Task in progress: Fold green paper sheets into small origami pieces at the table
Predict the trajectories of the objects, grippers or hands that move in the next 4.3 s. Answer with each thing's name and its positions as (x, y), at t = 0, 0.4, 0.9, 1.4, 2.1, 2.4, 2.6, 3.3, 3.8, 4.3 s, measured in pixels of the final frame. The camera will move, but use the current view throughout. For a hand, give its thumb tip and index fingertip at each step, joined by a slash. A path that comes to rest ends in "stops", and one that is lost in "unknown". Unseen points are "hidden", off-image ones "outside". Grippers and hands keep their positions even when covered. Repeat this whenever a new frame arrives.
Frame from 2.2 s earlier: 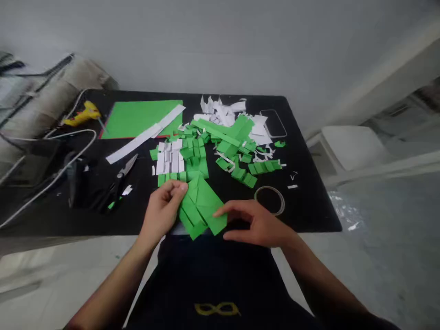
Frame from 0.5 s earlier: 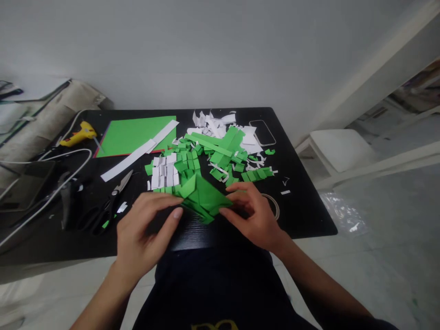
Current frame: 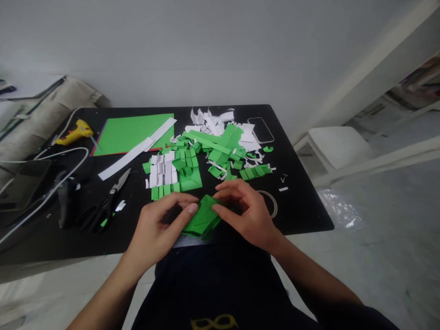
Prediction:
folded green origami square: (202, 217) (200, 226) (207, 227) (207, 228) (208, 226) (208, 227) (207, 228) (207, 230) (209, 233) (212, 235)
left hand: (196, 205)/(198, 203) (198, 204)/(198, 206) (199, 207)/(199, 207) (199, 208)/(200, 207) (196, 207)/(200, 207) (199, 208)/(202, 209) (199, 209)/(201, 211) stops
right hand: (212, 208)/(216, 191) (204, 216)/(203, 204) (209, 211)/(206, 207) (207, 209)/(206, 207) (209, 208)/(208, 208) (210, 208)/(209, 209) (208, 212)/(208, 207) (214, 205)/(212, 214) (212, 205)/(211, 212) (208, 206)/(212, 217)

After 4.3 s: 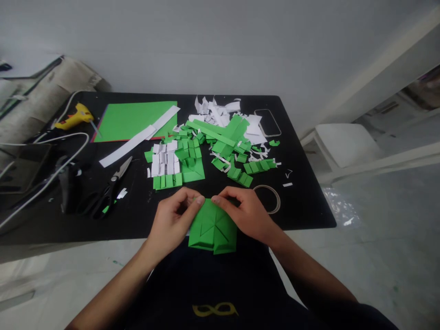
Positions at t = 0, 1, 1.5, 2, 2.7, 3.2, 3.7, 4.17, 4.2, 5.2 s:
folded green origami square: (213, 226) (207, 212) (210, 212) (209, 210) (208, 210) (208, 210) (210, 210) (211, 211) (211, 211) (208, 214)
left hand: (202, 198)/(202, 205) (199, 195)/(201, 188) (207, 215)/(208, 201) (209, 221)/(210, 198) (207, 220)/(209, 196) (207, 221)/(209, 194) (208, 220)/(208, 195) (112, 196)/(109, 201) (102, 195)/(99, 203) (200, 202)/(197, 204)
right hand: (211, 197)/(214, 208) (212, 219)/(207, 199) (215, 226)/(209, 198) (214, 220)/(208, 198) (214, 219)/(207, 197) (214, 219)/(207, 197) (217, 211)/(211, 192) (216, 198)/(209, 189) (215, 198)/(209, 190) (212, 206)/(217, 199)

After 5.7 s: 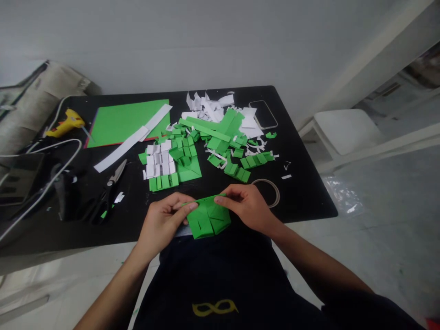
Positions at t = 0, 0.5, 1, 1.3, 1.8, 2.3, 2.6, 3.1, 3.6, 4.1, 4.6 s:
left hand: (196, 204)/(196, 207) (193, 204)/(196, 208) (204, 204)/(205, 206) (204, 204)/(205, 210) (207, 203)/(207, 206) (207, 201)/(206, 205) (207, 199)/(206, 204) (204, 196)/(204, 202) (203, 197)/(203, 201) (202, 195)/(202, 199) (206, 195)/(205, 199)
right hand: (212, 200)/(216, 204) (218, 194)/(219, 205) (210, 203)/(210, 203) (210, 202)/(210, 205) (209, 203)/(210, 203) (206, 219)/(210, 200) (208, 221)/(213, 200) (208, 221)/(213, 203) (209, 215)/(214, 197) (211, 209)/(214, 191) (207, 213)/(210, 194)

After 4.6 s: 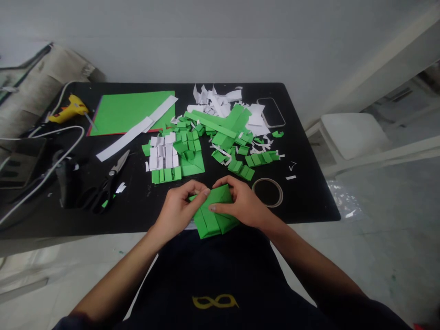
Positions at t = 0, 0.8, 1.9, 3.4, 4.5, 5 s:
folded green origami square: (214, 212) (211, 211) (213, 215) (215, 195) stops
left hand: (208, 190)/(207, 194) (207, 189)/(206, 194) (208, 193)/(209, 197) (201, 219)/(211, 211) (198, 219)/(210, 213) (195, 220)/(210, 214)
right hand: (209, 209)/(213, 190) (214, 197)/(222, 199) (212, 195)/(216, 198) (225, 211)/(215, 206) (227, 216)/(215, 212) (229, 218)/(215, 212)

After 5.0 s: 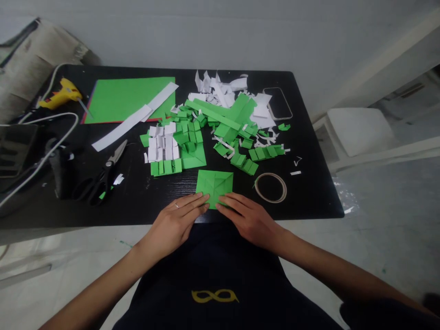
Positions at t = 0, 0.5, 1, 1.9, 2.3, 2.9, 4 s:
left hand: (196, 214)/(211, 208) (198, 219)/(211, 208) (201, 227)/(212, 208) (195, 226)/(210, 209) stops
right hand: (230, 212)/(216, 206) (231, 221)/(217, 212) (224, 227)/(217, 210) (226, 223)/(216, 210) (225, 222)/(216, 209) (223, 221)/(214, 207) (219, 221)/(214, 208)

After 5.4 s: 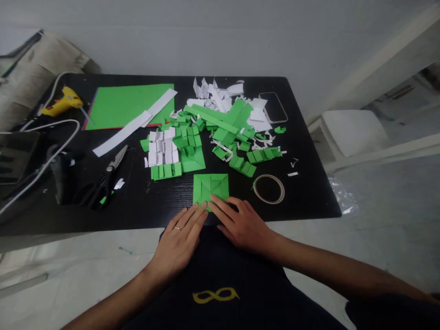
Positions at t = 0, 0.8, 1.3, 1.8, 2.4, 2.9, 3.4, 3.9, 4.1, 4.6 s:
left hand: (196, 226)/(209, 213) (195, 228)/(202, 206) (193, 227)/(200, 207) (197, 223)/(199, 209) (217, 212)/(215, 177) (212, 204)/(219, 181) (213, 203)/(220, 180) (213, 202)/(216, 176) (213, 202)/(215, 176) (200, 198)/(205, 188)
right hand: (218, 224)/(208, 204) (219, 223)/(209, 204) (219, 222)/(209, 203) (219, 222)/(209, 204) (219, 223)/(208, 206) (215, 230)/(208, 206) (219, 202)/(212, 179) (221, 200)/(212, 179) (221, 201)/(212, 180) (244, 173)/(239, 165)

